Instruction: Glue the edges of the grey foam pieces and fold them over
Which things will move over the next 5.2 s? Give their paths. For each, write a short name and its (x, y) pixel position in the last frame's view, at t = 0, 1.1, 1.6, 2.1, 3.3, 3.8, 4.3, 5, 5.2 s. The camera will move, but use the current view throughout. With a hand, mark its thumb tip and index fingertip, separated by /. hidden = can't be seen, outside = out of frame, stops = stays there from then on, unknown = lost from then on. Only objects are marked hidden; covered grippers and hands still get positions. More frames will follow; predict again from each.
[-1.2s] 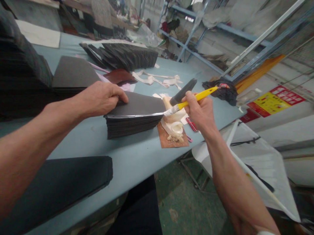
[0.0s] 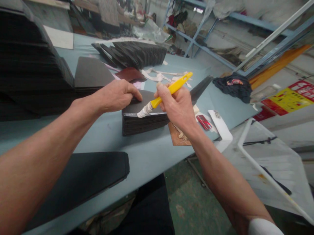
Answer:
yellow-handled glue brush: hidden (203, 83) (153, 56) (140, 62) (143, 66) (154, 70) (166, 73) (181, 77) (184, 77)
left hand: (128, 97)/(141, 101) (134, 99)/(141, 104) (147, 106)/(144, 110) (143, 106)/(145, 111) (143, 104)/(144, 106) (144, 104)/(145, 106) (145, 104)/(145, 104) (149, 102)/(144, 104) (149, 104)/(144, 104)

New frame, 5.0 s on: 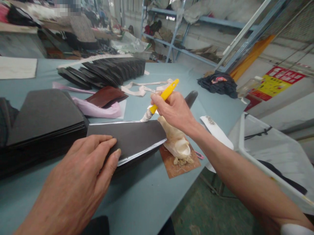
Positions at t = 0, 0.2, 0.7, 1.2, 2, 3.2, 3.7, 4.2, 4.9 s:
yellow-handled glue brush: (160, 101) (164, 101) (173, 101) (150, 95) (176, 103) (216, 189) (225, 210) (238, 226) outside
tapered grey foam piece: (129, 138) (129, 138) (129, 138) (129, 138) (129, 138) (129, 138) (129, 138) (128, 136) (47, 168)
left hand: (120, 153)/(120, 144) (120, 153)/(119, 143) (120, 153)/(118, 143) (117, 153)/(119, 143) (123, 159)/(118, 144) (121, 162)/(116, 141) (121, 164)/(116, 144) (110, 161)/(119, 137) outside
right hand: (148, 93)/(153, 108) (153, 94)/(159, 109) (162, 95)/(171, 110) (134, 82)/(141, 103) (161, 93)/(164, 109) (216, 177)/(198, 180) (231, 202)/(204, 196) (246, 219)/(214, 207) (215, 234)/(206, 230)

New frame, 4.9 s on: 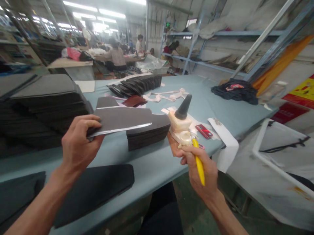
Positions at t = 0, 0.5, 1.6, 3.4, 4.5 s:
yellow-handled glue brush: (198, 158) (144, 159) (135, 164) (155, 153) (128, 162)
tapered grey foam piece: (119, 120) (70, 172) (79, 183) (112, 173) (87, 173)
left hand: (101, 128)/(99, 127) (38, 203)/(25, 199) unknown
right hand: (185, 152)/(181, 151) (127, 169)/(121, 169) (130, 183)/(114, 186) (143, 170)/(138, 162) (114, 167)/(123, 166)

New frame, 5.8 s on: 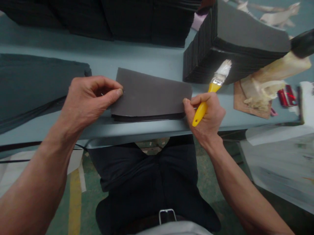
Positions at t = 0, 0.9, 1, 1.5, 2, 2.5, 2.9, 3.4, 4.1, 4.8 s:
yellow-handled glue brush: (212, 91) (209, 92) (209, 92) (206, 91) (206, 91) (204, 91) stops

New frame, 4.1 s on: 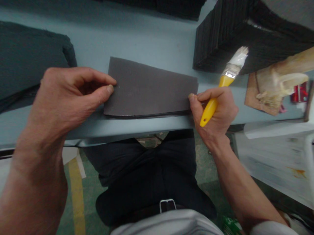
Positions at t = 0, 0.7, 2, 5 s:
yellow-handled glue brush: (224, 85) (222, 86) (223, 87) (226, 95)
right hand: (190, 95)/(200, 101) (191, 96)/(199, 102) (192, 96)/(200, 102) (202, 109)/(201, 111)

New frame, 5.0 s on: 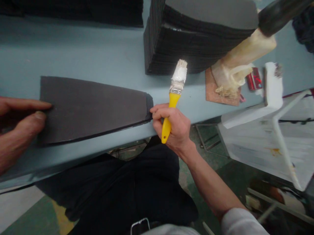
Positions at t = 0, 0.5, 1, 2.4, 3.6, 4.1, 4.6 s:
yellow-handled glue brush: (174, 101) (180, 104) (176, 105) (129, 95) (134, 100) (137, 95) (137, 97)
tapered grey foam piece: hidden hidden hidden (97, 112) (106, 111) stops
right hand: (157, 117)/(153, 121) (159, 120)/(157, 124) (146, 120)/(148, 126) (114, 116)/(109, 115) (119, 116)/(114, 110) (118, 116)/(118, 107) (112, 132)/(117, 112)

